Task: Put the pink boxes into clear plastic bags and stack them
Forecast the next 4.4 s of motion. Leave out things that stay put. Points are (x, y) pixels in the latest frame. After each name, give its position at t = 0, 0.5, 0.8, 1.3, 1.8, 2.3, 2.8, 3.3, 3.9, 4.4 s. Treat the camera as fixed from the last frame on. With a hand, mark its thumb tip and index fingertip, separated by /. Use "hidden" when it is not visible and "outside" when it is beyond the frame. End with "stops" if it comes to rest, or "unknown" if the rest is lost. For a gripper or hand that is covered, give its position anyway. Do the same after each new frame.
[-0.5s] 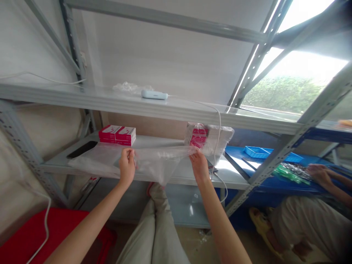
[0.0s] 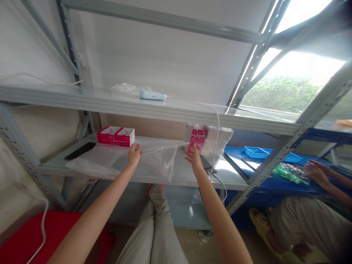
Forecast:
clear plastic bag: (159, 159) (157, 160) (158, 161) (159, 162) (160, 167) (161, 173) (157, 178) (155, 185) (135, 165) (100, 158)
left hand: (140, 146)/(140, 147) (144, 157)/(142, 159) (155, 164)/(152, 167) (154, 163)/(150, 165) (138, 170)/(133, 172) (138, 185)/(136, 182) (138, 189)/(133, 186) (142, 190)/(142, 192) (111, 170)/(110, 170) (88, 166)/(72, 172)
right hand: (192, 147)/(189, 148) (163, 164)/(163, 166) (164, 166)/(163, 166) (166, 167)/(164, 166) (186, 176)/(185, 172) (188, 178)/(187, 180) (186, 174)/(182, 168) (158, 164)/(161, 164) (147, 145)/(149, 146) (112, 142)/(113, 143)

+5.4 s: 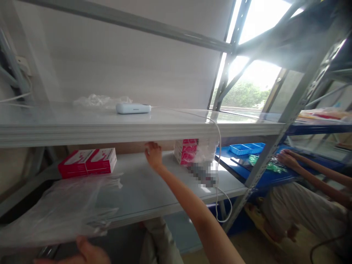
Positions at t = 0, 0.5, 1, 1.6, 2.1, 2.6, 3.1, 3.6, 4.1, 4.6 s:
clear plastic bag: hidden hidden hidden (155, 184) (153, 187) (148, 197) (149, 197) (155, 197) (155, 197) (157, 200)

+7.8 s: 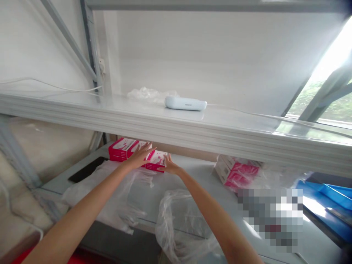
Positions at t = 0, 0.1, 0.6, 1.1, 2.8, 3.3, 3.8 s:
clear plastic bag: (184, 226) (184, 226) (190, 217) outside hidden (186, 212) (191, 227)
left hand: (150, 160)/(156, 149) (151, 161)/(156, 149) (143, 216)/(150, 208) outside/(176, 249) unknown
right hand: (158, 169)/(161, 156) (165, 163)/(167, 155) (163, 202)/(161, 207) (194, 239)/(180, 223) (217, 225)/(211, 205) (201, 225)/(193, 215) (220, 246)/(208, 230)

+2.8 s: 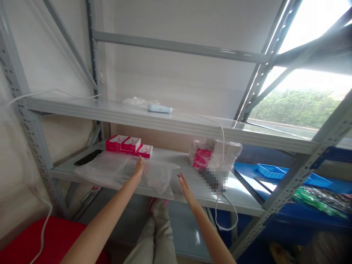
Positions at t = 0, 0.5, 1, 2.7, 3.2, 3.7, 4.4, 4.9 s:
clear plastic bag: hidden (162, 174) (163, 179) (156, 192) (152, 197) (154, 196) (165, 192) (142, 168)
right hand: (178, 178)/(178, 173) (169, 178)/(166, 177) (176, 184)/(174, 183) (180, 192)/(177, 179) (151, 171)/(153, 173) (158, 168)/(158, 168) (171, 166)/(172, 170) (144, 145)/(144, 146)

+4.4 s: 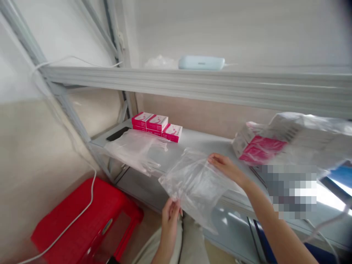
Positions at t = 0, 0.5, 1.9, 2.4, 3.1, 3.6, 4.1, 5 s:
clear plastic bag: (195, 186) (168, 154) (134, 148) stops
clear plastic bag: hidden hidden hidden hidden (208, 174) (210, 167) (203, 179) (206, 181)
left hand: (182, 200)/(183, 203) (134, 170)/(139, 173) (188, 168)/(193, 167) (215, 156)/(218, 159) (208, 161)/(207, 159) (180, 158)/(175, 157) (183, 173)/(189, 173) (189, 160)/(185, 162)
right hand: (208, 159)/(208, 164) (170, 127)/(170, 127) (236, 130)/(235, 127) unknown

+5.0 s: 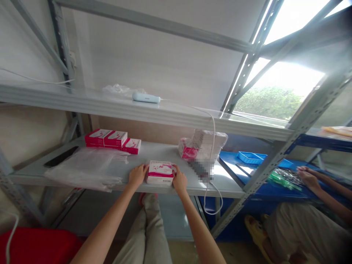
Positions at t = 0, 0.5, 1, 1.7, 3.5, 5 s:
pink and white box: (161, 172) (160, 173) (160, 177) (159, 169) (153, 148) (132, 141)
clear plastic bag: (160, 178) (160, 179) (159, 186) (159, 175) (169, 170) (169, 170)
left hand: (147, 166)/(145, 169) (144, 169)/(144, 171) (144, 174)/(150, 162) (144, 165)/(148, 161) (160, 161)/(150, 146) (121, 146)/(130, 137)
right hand: (174, 171)/(174, 166) (172, 172)/(171, 169) (174, 179)/(170, 172) (171, 170)/(171, 165) (159, 142)/(155, 145) (133, 147)/(135, 139)

